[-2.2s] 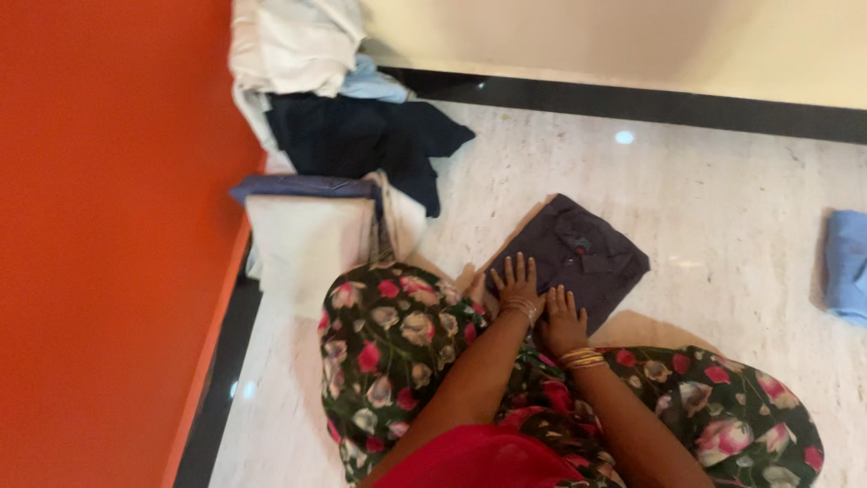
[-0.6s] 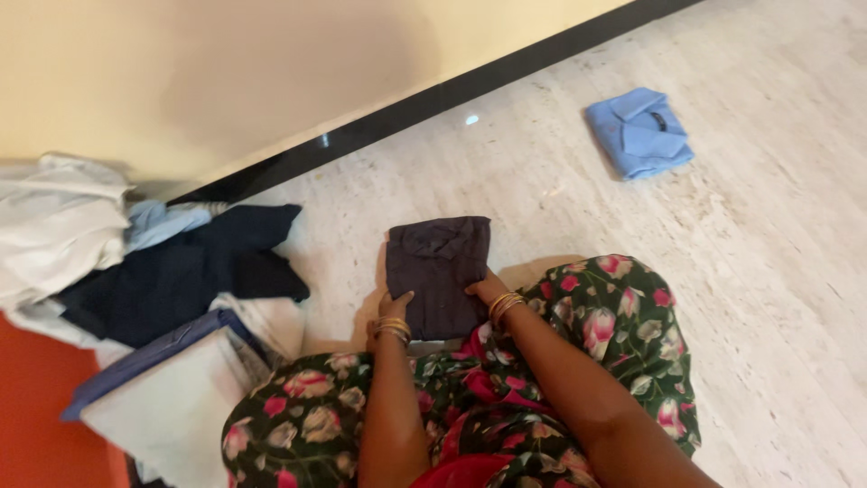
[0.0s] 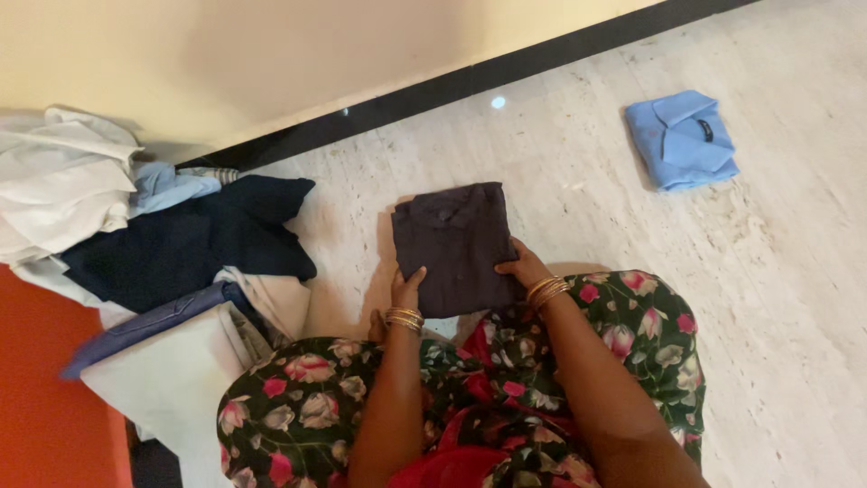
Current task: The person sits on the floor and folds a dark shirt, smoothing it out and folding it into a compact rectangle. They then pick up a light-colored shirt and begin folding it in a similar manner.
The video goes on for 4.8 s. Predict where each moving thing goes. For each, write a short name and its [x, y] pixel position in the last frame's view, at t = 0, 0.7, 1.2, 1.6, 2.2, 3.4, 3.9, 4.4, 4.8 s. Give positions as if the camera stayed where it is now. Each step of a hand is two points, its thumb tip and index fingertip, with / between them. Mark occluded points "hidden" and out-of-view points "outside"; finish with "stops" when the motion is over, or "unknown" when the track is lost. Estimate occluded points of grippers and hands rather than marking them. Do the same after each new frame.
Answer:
dark folded shirt: [454, 249] [445, 241] [454, 234] [544, 176] [706, 65] [644, 145] stops
left hand: [425, 269]/[416, 258] [427, 274]/[418, 268] [433, 272]/[426, 271] [465, 296]/[431, 271] [469, 296]/[434, 272] [460, 307]/[447, 290] [416, 277]/[403, 262] [208, 233]/[184, 220] [173, 181]/[140, 185]
right hand: [497, 270]/[498, 242] [501, 237]/[493, 230] [480, 261]/[484, 250] [562, 205]/[564, 195] [723, 120]/[724, 112] [457, 286]/[453, 258] [439, 316]/[429, 300] [445, 322]/[431, 294] [444, 325]/[428, 296]

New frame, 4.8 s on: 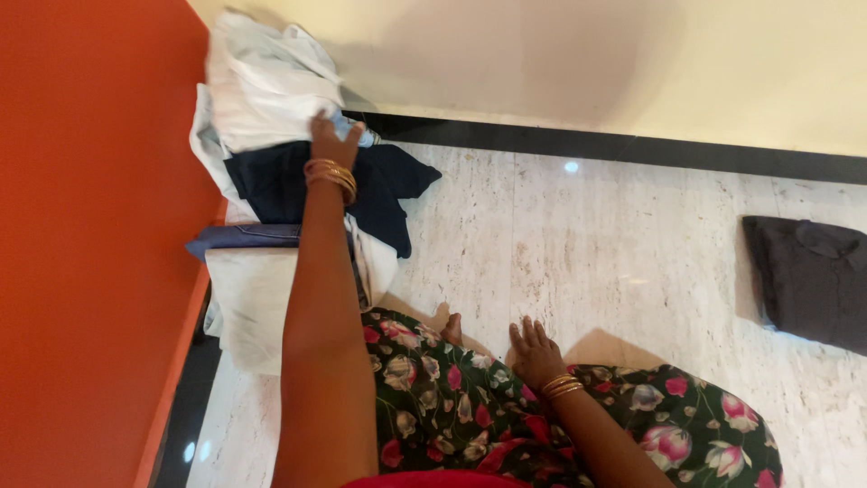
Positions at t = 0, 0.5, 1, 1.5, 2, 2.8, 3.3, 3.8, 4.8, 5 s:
cream button-up shirt: [275, 84] [613, 300] [502, 301] [510, 303] [590, 216] [531, 307] [534, 306] [534, 306] [544, 305] [541, 306]
left hand: [364, 127]/[334, 117] [483, 260]/[481, 256] [486, 262]/[470, 271] [527, 310]/[500, 283] [520, 272]/[507, 243] [520, 372]/[510, 364] [507, 321]/[519, 302] [514, 322]/[519, 316] [541, 334]/[550, 316] [540, 332]/[542, 315]
right hand: [519, 359]/[514, 325] [595, 293]/[601, 304] [555, 349]/[563, 355] [536, 339]/[550, 333] [639, 291]/[644, 275] [548, 337]/[550, 336] [530, 347]/[524, 337] [537, 338]/[536, 326] [549, 328]/[550, 328] [549, 326]/[549, 327]

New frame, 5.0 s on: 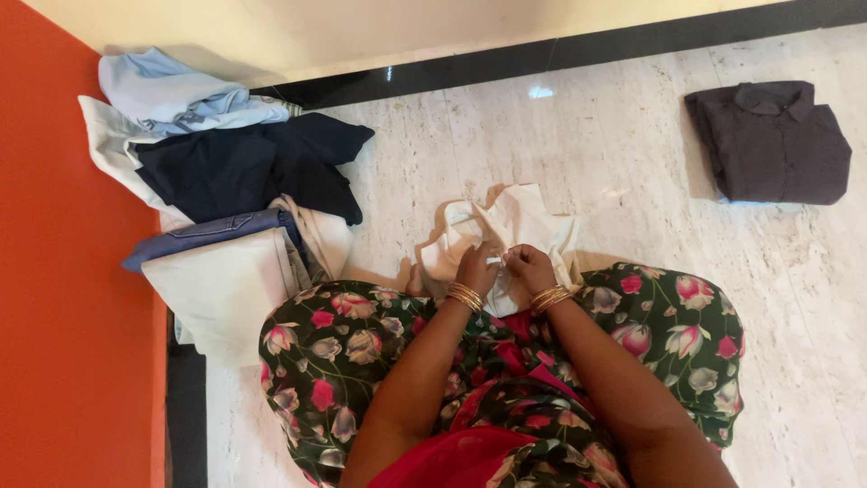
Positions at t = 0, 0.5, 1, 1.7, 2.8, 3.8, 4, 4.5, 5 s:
cream button-up shirt: [501, 239] [498, 242] [497, 245] [502, 241] [498, 239] [577, 248] [530, 237] [484, 237] [481, 241]
left hand: [499, 264]/[497, 246] [490, 251]/[485, 247] [453, 238]/[451, 232] [458, 238]/[456, 225] [500, 269]/[499, 265] [469, 253]/[472, 239] [454, 119]/[439, 87] [496, 293]/[487, 279] [485, 277]/[479, 276]
right hand: [507, 256]/[508, 256] [511, 255]/[511, 256] [533, 236]/[532, 236] [492, 268]/[495, 268] [511, 261]/[510, 261] [750, 221]/[732, 228] [635, 144]/[647, 111] [495, 289]/[506, 289] [507, 253]/[505, 245]

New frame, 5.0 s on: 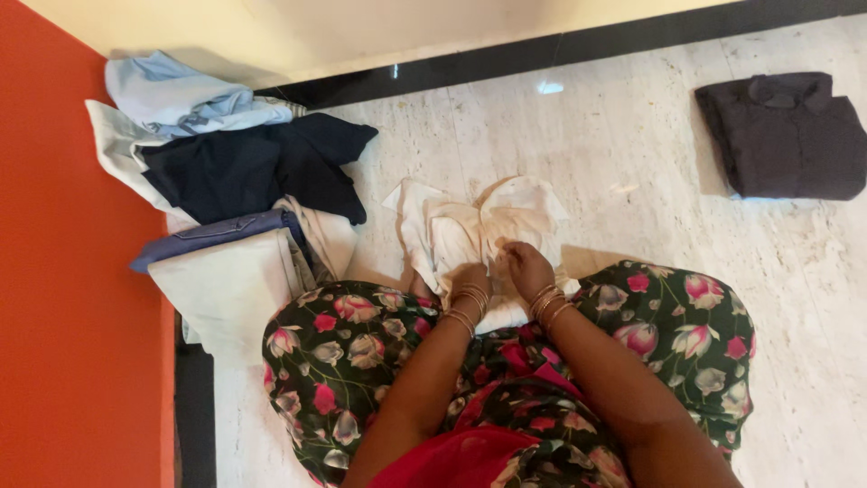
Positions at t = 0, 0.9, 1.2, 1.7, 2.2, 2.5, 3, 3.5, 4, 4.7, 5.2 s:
cream button-up shirt: [485, 241] [479, 247] [481, 246] [483, 252] [480, 249] [484, 251] [488, 256] [486, 221] [479, 209] stops
left hand: [489, 277]/[483, 277] [521, 295]/[509, 294] [486, 251]/[487, 264] [496, 265]/[492, 262] [503, 269]/[497, 272] [498, 264]/[495, 266] [479, 246]/[483, 249] [419, 189]/[423, 178] [482, 281]/[469, 274] [479, 251]/[473, 255] [481, 262]/[481, 255]
right hand: [511, 254]/[509, 247] [508, 246]/[508, 246] [511, 257]/[505, 260] [508, 265]/[510, 271] [512, 279]/[517, 283] [509, 276]/[514, 279] [544, 237]/[544, 243] [559, 195]/[576, 165] [485, 266]/[499, 262] [507, 240]/[509, 238] [498, 250]/[501, 252]

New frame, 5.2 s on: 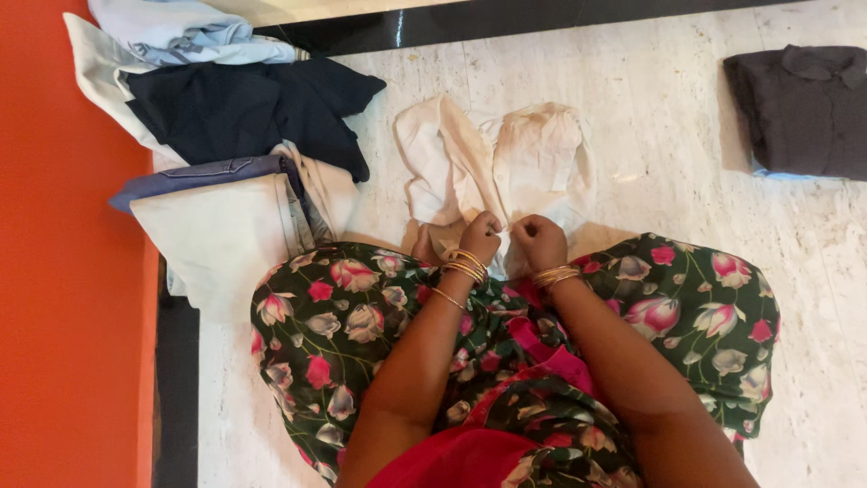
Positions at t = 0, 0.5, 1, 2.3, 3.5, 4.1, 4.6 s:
left hand: [495, 237]/[496, 230] [518, 219]/[516, 234] [515, 220]/[512, 235] [523, 268]/[514, 264] [505, 217]/[509, 229] [504, 208]/[507, 216] [493, 213]/[475, 219]
right hand: [516, 226]/[519, 228] [532, 231]/[529, 232] [529, 233]/[525, 234] [526, 226]/[535, 224] [520, 227]/[518, 226] [541, 214]/[541, 213] [539, 217]/[548, 210]

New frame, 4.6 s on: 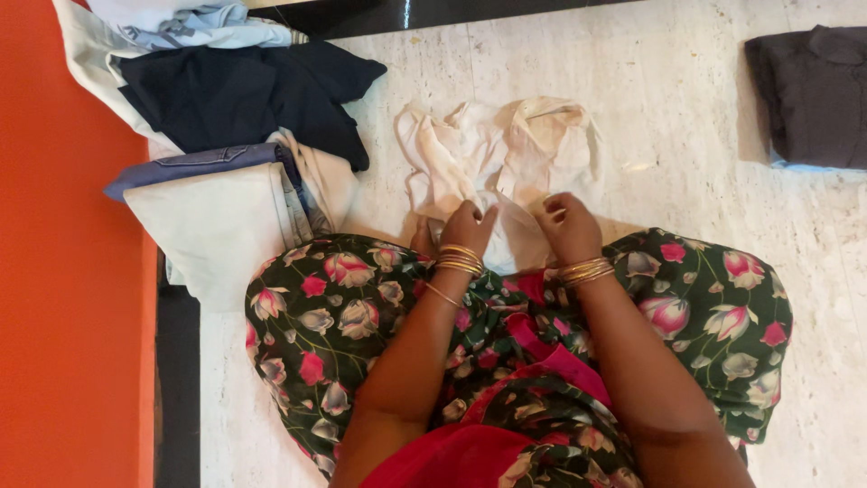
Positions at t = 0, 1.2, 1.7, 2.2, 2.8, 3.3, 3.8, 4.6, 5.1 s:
left hand: [494, 209]/[476, 214] [477, 215]/[468, 218] [492, 236]/[486, 235] [495, 227]/[491, 229] [505, 226]/[505, 230] [502, 225]/[501, 231] [501, 228]/[501, 229] [503, 230]/[501, 233] [505, 240]/[502, 237]
right hand: [540, 214]/[549, 206] [536, 236]/[537, 223] [530, 226]/[521, 216] [523, 221]/[520, 221] [517, 229]/[513, 227] [519, 228]/[516, 226] [526, 224]/[516, 228] [505, 239]/[510, 234] [519, 228]/[518, 224]

